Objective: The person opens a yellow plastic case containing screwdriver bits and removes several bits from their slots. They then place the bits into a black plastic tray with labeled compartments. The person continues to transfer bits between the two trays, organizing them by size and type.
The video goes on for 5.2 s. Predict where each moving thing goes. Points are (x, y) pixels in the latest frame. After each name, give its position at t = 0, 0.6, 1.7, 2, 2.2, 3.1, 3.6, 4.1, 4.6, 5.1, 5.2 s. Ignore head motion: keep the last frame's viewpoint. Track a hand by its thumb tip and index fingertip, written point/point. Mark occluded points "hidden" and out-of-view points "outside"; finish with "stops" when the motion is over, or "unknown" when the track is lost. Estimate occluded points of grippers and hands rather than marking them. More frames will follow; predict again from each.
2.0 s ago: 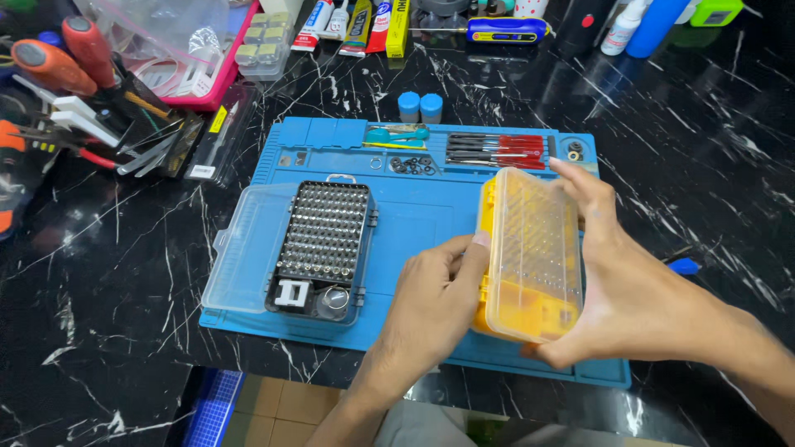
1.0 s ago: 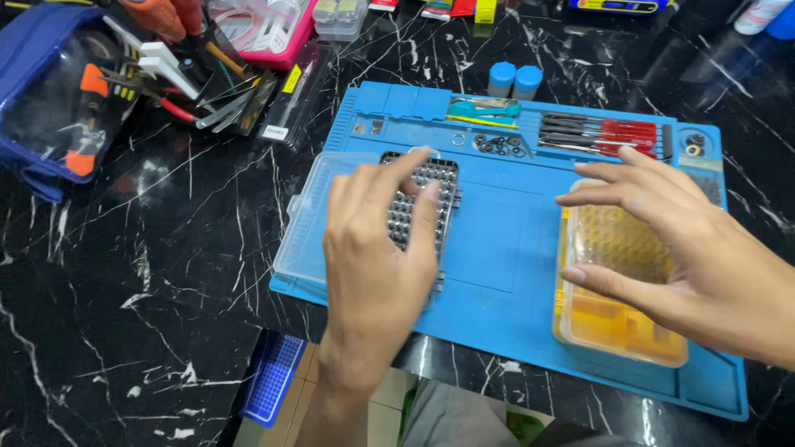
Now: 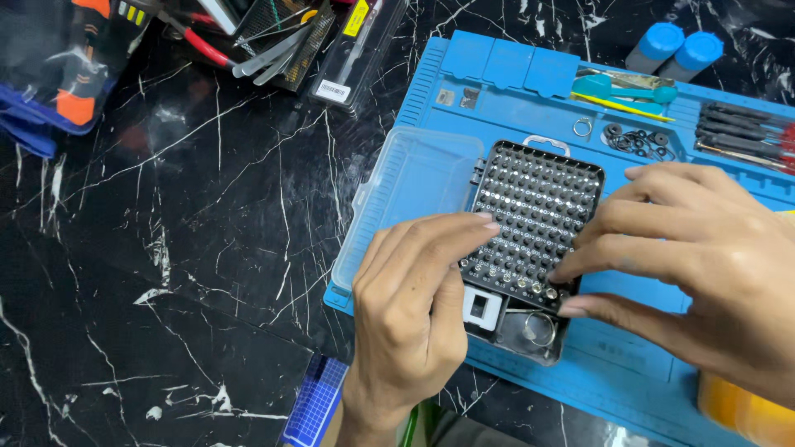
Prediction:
left hand: (447, 254)/(493, 233) (458, 256)/(502, 244) (561, 318)/(531, 258) (562, 317)/(524, 252) (563, 318)/(525, 249) (570, 317)/(537, 266) (567, 319)/(564, 298) (559, 315)/(558, 307) (551, 314)/(559, 300) (550, 323)/(558, 302) (552, 325)/(559, 300)
right hand: (561, 308)/(561, 281) (602, 298)/(566, 286) (576, 296)/(574, 274) (572, 310)/(562, 286) (582, 306)/(570, 287) (596, 313)/(568, 293) (588, 317)/(561, 284) (598, 309)/(560, 285) (600, 309)/(566, 286) (594, 316)/(563, 291) (599, 315)/(548, 277)

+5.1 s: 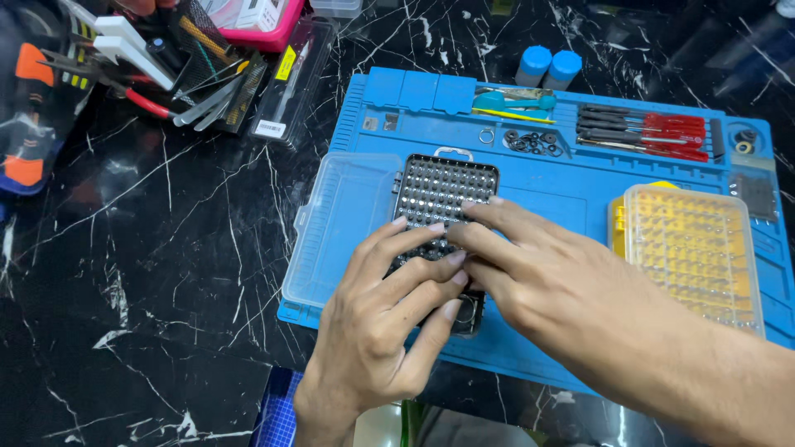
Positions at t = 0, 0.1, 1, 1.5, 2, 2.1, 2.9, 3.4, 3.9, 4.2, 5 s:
left hand: (456, 298)/(465, 280) (458, 298)/(466, 279) (442, 290)/(458, 266) (443, 280)/(452, 244) (446, 258)/(453, 221) (446, 254)/(453, 222) (446, 281)/(455, 254) (440, 281)/(460, 268) (438, 289)/(458, 270) (436, 289)/(455, 269) (497, 300)/(485, 273)
right hand: (506, 291)/(480, 274) (512, 291)/(467, 265) (521, 278)/(493, 257) (523, 266)/(498, 265) (495, 270)/(483, 270) (493, 274)/(481, 272) (486, 286)/(484, 270) (485, 276)/(503, 284) (479, 281)/(489, 278) (475, 281)/(474, 257) (554, 265)/(534, 254)

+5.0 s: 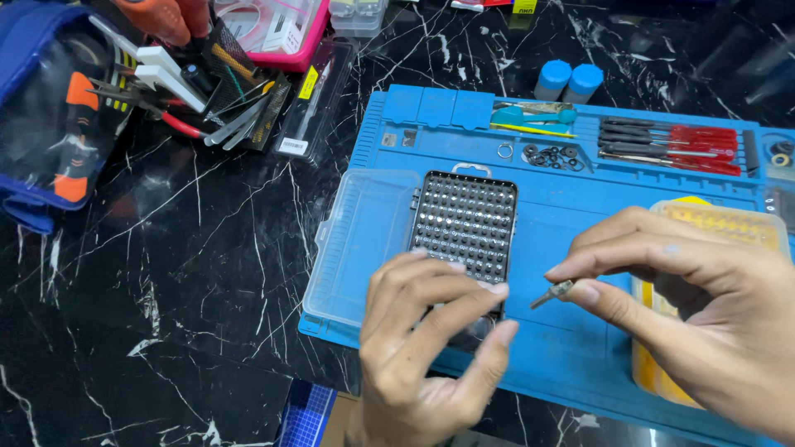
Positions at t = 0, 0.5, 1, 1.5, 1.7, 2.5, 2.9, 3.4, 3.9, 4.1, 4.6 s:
metal socket bit: (553, 293) (633, 348) (708, 387) (694, 410) (701, 412) (696, 392) (678, 375) (673, 374) (596, 326) (524, 312) (470, 291)
left hand: (512, 321)/(500, 294) (627, 358)/(623, 346) (686, 377)/(699, 367) (691, 382)/(705, 372) (692, 378)/(713, 374) (706, 376)/(701, 385) (694, 370)/(677, 382) (683, 363)/(667, 378) (579, 343)/(521, 286) (546, 353)/(467, 268) (537, 366)/(465, 286)
right hand: (572, 286)/(552, 274) (626, 356)/(621, 326) (676, 381)/(675, 361) (676, 388)/(679, 378) (674, 389)/(685, 383) (670, 377)/(668, 352) (667, 369)/(662, 348) (662, 367)/(655, 351) (618, 342)/(597, 323) (549, 321)/(533, 305) (490, 298)/(478, 287)

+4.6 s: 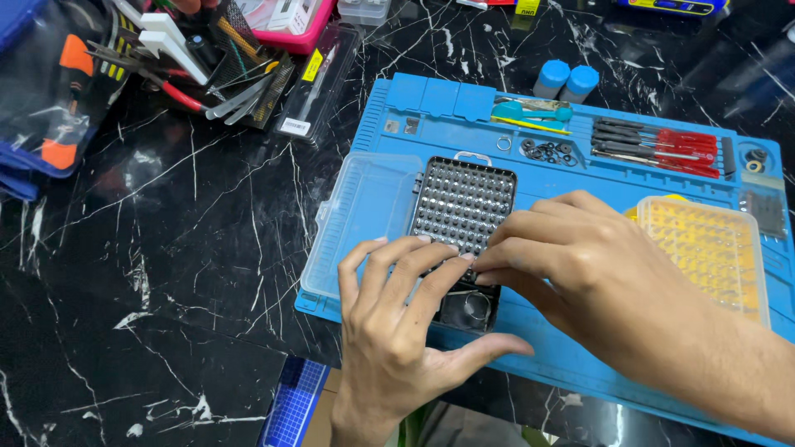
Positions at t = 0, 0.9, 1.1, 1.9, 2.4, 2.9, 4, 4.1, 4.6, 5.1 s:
left hand: (534, 343)/(469, 266) (537, 344)/(468, 266) (538, 346)/(472, 271) (532, 343)/(483, 284) (538, 326)/(482, 285) (526, 310)/(480, 286) (543, 339)/(478, 294) (536, 343)/(476, 298) (374, 173)/(383, 150) (364, 189)/(378, 162)
right hand: (490, 280)/(479, 270) (567, 303)/(481, 284) (518, 296)/(506, 277) (510, 289)/(509, 294) (533, 292)/(512, 286) (531, 286)/(512, 283) (484, 283)/(533, 268) (487, 286)/(526, 272) (443, 51)/(450, 50) (421, 29)/(428, 29)

